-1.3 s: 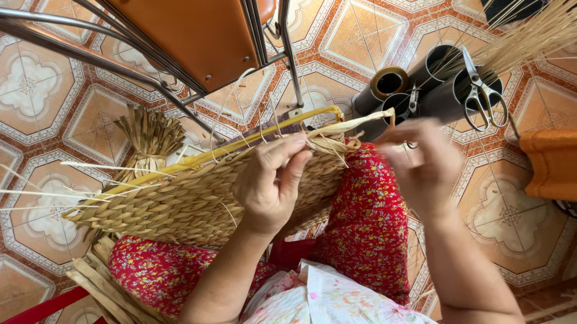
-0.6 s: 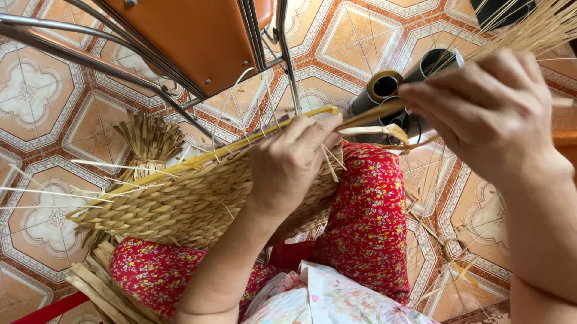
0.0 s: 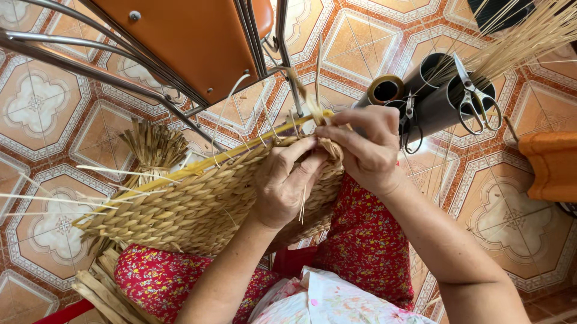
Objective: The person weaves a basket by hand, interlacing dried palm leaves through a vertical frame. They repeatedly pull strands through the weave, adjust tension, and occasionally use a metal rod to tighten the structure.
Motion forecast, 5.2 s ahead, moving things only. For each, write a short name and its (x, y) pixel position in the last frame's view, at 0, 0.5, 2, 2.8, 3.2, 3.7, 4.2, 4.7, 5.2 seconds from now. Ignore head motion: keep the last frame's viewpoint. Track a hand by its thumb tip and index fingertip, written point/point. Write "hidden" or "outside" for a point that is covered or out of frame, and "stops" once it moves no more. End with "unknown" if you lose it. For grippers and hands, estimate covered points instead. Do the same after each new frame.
long dried palm leaf strand: (308, 101) (290, 102) (350, 71) (434, 190) (263, 207) (332, 212) (318, 207) (337, 215) (355, 207)
dried palm leaf strand: (332, 148) (340, 134) (348, 135) (356, 144) (354, 129) (329, 91) (291, 107) (301, 105) (276, 108)
left hand: (323, 158)/(326, 147) (330, 153)/(327, 147) (320, 152)/(318, 144) (342, 137)/(340, 127) (305, 152)/(313, 137) (317, 155)/(321, 129) (304, 146)/(311, 120) (306, 137)/(302, 126) (312, 132)/(305, 136)
right hand: (333, 131)/(323, 126) (349, 117)/(345, 110) (382, 14)/outside (417, 121)/(422, 85) (356, 133)/(357, 123) (328, 106)/(338, 93) (333, 126)/(315, 100) (337, 129)/(318, 116) (320, 132)/(314, 118)

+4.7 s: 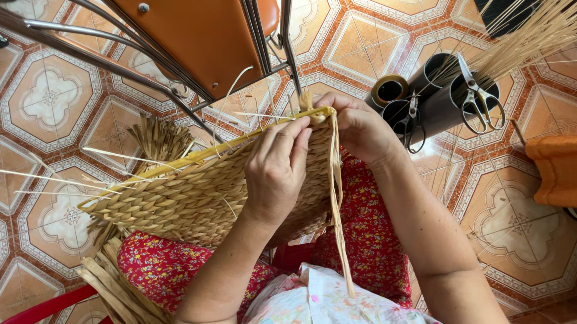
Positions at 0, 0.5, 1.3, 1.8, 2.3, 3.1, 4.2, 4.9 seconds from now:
long dried palm leaf strand: (336, 207) (355, 201) (406, 169) (410, 168) (410, 164) (403, 163) (403, 153) (400, 150)
dried palm leaf strand: (305, 101) (279, 102) hidden hidden hidden (315, 124) (370, 236) (360, 219)
left hand: (307, 131)/(304, 120) (314, 126)/(307, 129) (323, 114)/(321, 107) (315, 111)/(324, 100) (316, 127)/(316, 121) (318, 146)/(309, 122) outside/(341, 312) outside
right hand: (339, 125)/(321, 111) (322, 127)/(316, 113) (340, 113)/(326, 101) (339, 112)/(322, 100) (333, 114)/(325, 96) (329, 114)/(322, 97) (320, 103)/(317, 93) (317, 98)/(314, 88)

